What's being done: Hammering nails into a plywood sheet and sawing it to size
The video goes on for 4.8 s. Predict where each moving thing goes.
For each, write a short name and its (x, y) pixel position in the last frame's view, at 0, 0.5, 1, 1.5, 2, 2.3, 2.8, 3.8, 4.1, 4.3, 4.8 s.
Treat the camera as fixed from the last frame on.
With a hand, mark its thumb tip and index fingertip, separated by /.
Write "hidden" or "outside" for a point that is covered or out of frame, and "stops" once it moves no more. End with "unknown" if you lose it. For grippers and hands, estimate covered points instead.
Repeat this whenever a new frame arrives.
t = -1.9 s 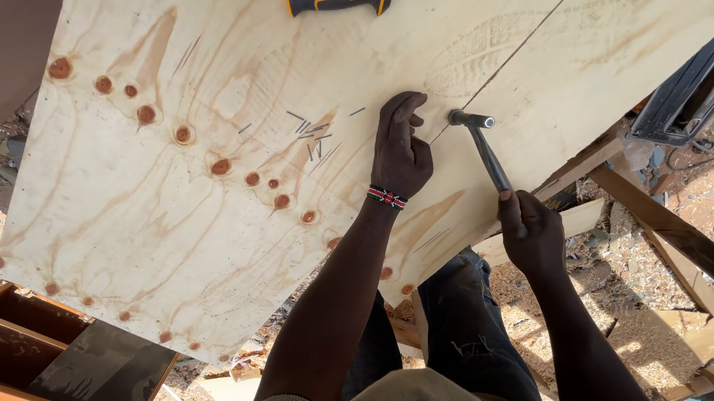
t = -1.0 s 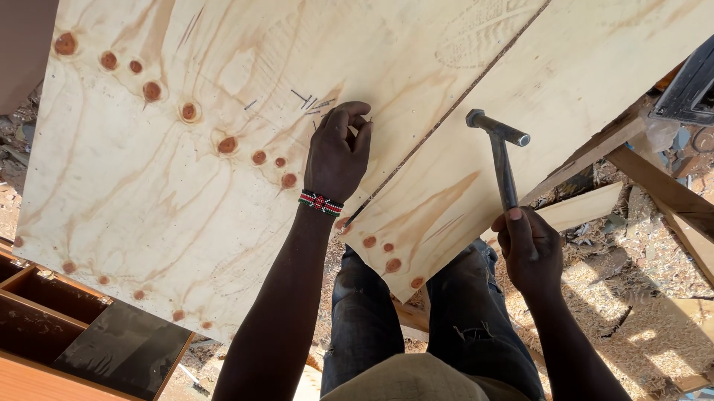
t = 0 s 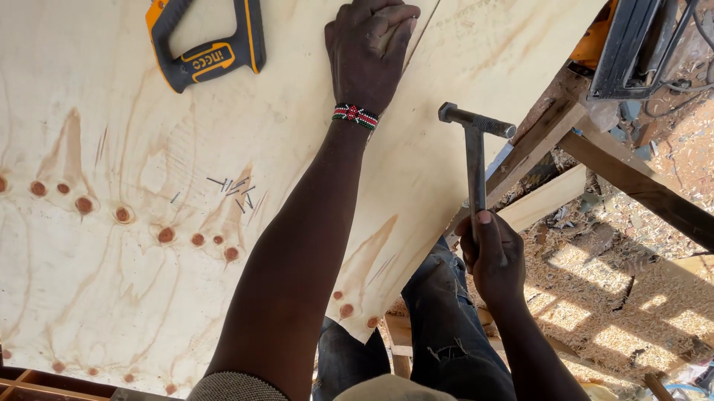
metal T-shaped hammer: (475, 162) (457, 73) (474, 77) (482, 82) (477, 56) (474, 48) (455, 70) (446, 89) (480, 108) (488, 119) (493, 114)
small nail: hidden hidden hidden hidden hidden hidden hidden hidden (242, 146) (323, 92) (402, 66)
left hand: (406, 21)/(417, 17) (412, 25)/(415, 26) (409, 26)/(417, 26) (408, 28)/(413, 18) (387, 45)/outside (385, 54)/outside (382, 55)/outside (209, 185)/(210, 189) (241, 150)/(233, 145) (319, 98)/(321, 99) (390, 67)/(398, 61)
right hand: (485, 214)/(459, 240) (470, 132)/(454, 163) (489, 136)/(466, 161) (495, 139)/(479, 161) (499, 104)/(491, 132) (496, 97)/(488, 132) (474, 114)/(473, 153) (463, 142)/(444, 177) (485, 174)/(449, 195) (491, 186)/(457, 209) (499, 178)/(465, 203)

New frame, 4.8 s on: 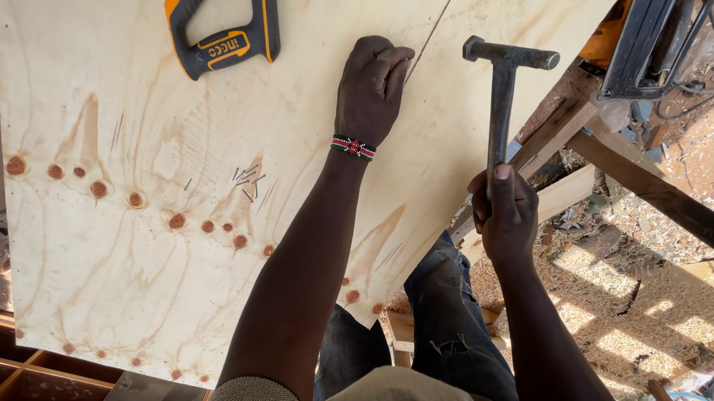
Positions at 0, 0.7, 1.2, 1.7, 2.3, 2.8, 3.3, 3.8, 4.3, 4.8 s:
metal T-shaped hammer: (501, 106) (473, 112) (440, 106) (524, 124) (469, 98) (438, 100) (441, 96) (442, 96) (438, 97) (495, 30)
small nail: hidden hidden hidden hidden hidden hidden hidden hidden (229, 167) outside
left hand: (400, 58)/(408, 53) (403, 59)/(409, 54) (386, 73)/(397, 27) (382, 79)/(396, 33) (380, 81)/(394, 32) (382, 78)/(397, 31) (291, 186)/(267, 171) (189, 192)/(185, 194) (232, 168)/(224, 172) (403, 14)/outside
right hand: (505, 169)/(471, 195) (482, 172)/(458, 190) (459, 150)/(455, 179) (507, 182)/(477, 195) (480, 156)/(460, 173) (459, 142)/(457, 173) (467, 130)/(470, 163) (462, 133)/(467, 168) (462, 131)/(464, 167) (552, 52)/(563, 81)

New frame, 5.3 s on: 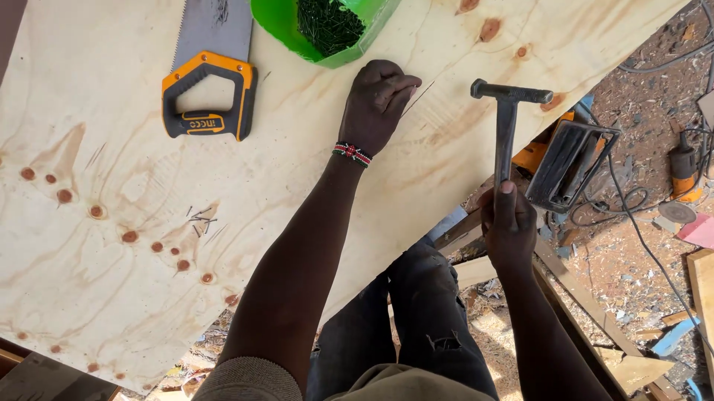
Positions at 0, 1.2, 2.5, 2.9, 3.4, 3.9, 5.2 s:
metal T-shaped hammer: (504, 134) (472, 150) (470, 148) (440, 129) (433, 134) (436, 139) (453, 157)
left hand: (408, 87)/(419, 84) (398, 93)/(413, 76) (388, 111)/(406, 63) (386, 108)/(405, 62) (164, 230)/(142, 222) (183, 222)/(177, 221) (383, 122)/(391, 118)
right hand: (507, 185)/(486, 220) (479, 193)/(466, 209) (481, 181)/(474, 192) (456, 162)/(462, 186) (447, 174)/(444, 205) (451, 177)/(446, 208) (470, 209)/(445, 235)

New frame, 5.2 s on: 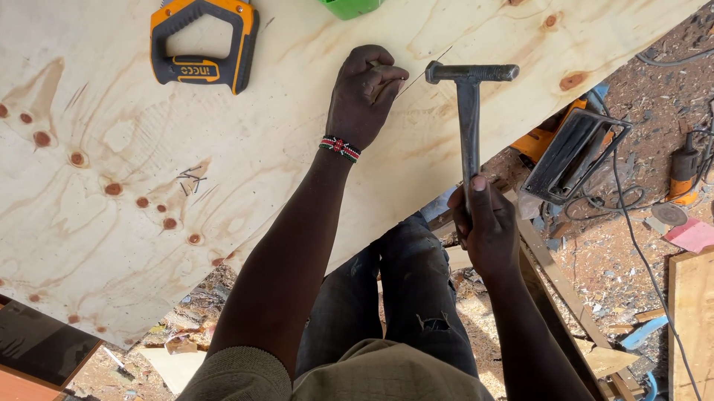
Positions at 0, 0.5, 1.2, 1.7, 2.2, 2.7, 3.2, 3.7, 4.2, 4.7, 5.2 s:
metal T-shaped hammer: (469, 123) (440, 127) (433, 118) (490, 148) (429, 132) (437, 171) (465, 166) (495, 160) (562, 99) (575, 31) (520, 48)
small nail: hidden hidden hidden hidden hidden hidden (250, 159) (478, 6) outside (492, 1) (489, 1)
left hand: (396, 79)/(405, 76) (397, 80)/(402, 80) (370, 101)/(393, 56) (366, 101)/(394, 55) (305, 125)/(311, 99) (188, 183)/(179, 177) (249, 163)/(247, 164) (466, 10)/(475, 10) outside (484, 1)/(490, 0) (489, 5)/(487, 1)
right hand: (480, 181)/(449, 206) (458, 176)/(453, 195) (452, 158)/(454, 184) (467, 189)/(456, 202) (444, 163)/(449, 187) (453, 208)/(444, 231) (478, 208)/(458, 231) (501, 204)/(484, 236) (558, 159)/(524, 196) (568, 107)/(530, 142) (532, 100)/(519, 133)

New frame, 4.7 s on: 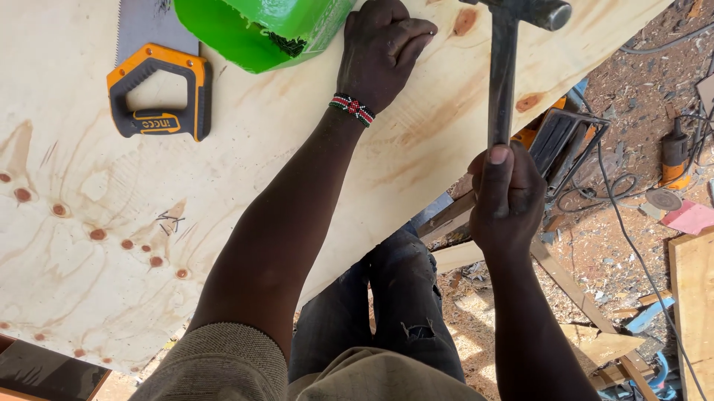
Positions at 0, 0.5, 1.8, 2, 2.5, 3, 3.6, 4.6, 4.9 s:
metal T-shaped hammer: (502, 75) (462, 82) (469, 95) (469, 71) (453, 85) (454, 86) (456, 85) (585, 72) outside
small nail: hidden hidden hidden hidden hidden hidden (154, 212) outside outside
left hand: (425, 34)/(432, 33) (431, 37)/(429, 33) (397, 65)/(431, 8) (397, 65)/(427, 6) (235, 197)/(225, 182) (164, 224)/(152, 221) (151, 220)/(148, 225) outside outside
right hand: (501, 150)/(475, 178) (477, 134)/(471, 162) (480, 141)/(474, 163) (484, 123)/(472, 153) (467, 127)/(455, 159) (461, 134)/(454, 170) (473, 132)/(459, 163) (588, 136)/(557, 169) (610, 75)/(557, 113)

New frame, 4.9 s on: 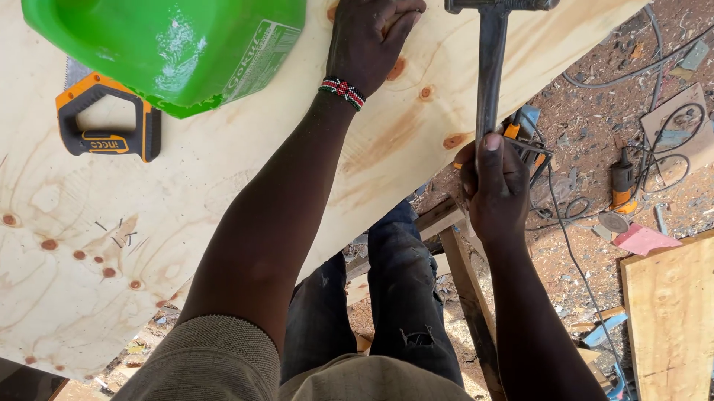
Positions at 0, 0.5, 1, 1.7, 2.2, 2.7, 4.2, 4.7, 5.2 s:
metal T-shaped hammer: (490, 65) (508, 62) (477, 71) (496, 73) (463, 70) (459, 66) (58, 150) stops
hand saw with orange and black handle: (106, 87) (106, 87) (106, 87) (106, 87) (106, 87) (106, 87) (111, 21) outside hidden
left hand: (415, 12)/(422, 12) (415, 13)/(421, 11) (412, 12)/(420, 15) (390, 43)/outside (380, 47)/outside (375, 66)/outside (127, 111)/(90, 146) outside unknown
right hand: (493, 138)/(458, 164) (497, 128)/(474, 154) (481, 120)/(471, 148) (495, 126)/(480, 156) (471, 115)/(465, 145) (449, 122)/(442, 153) (421, 323)/(419, 319) (544, 352)/(530, 350) outside

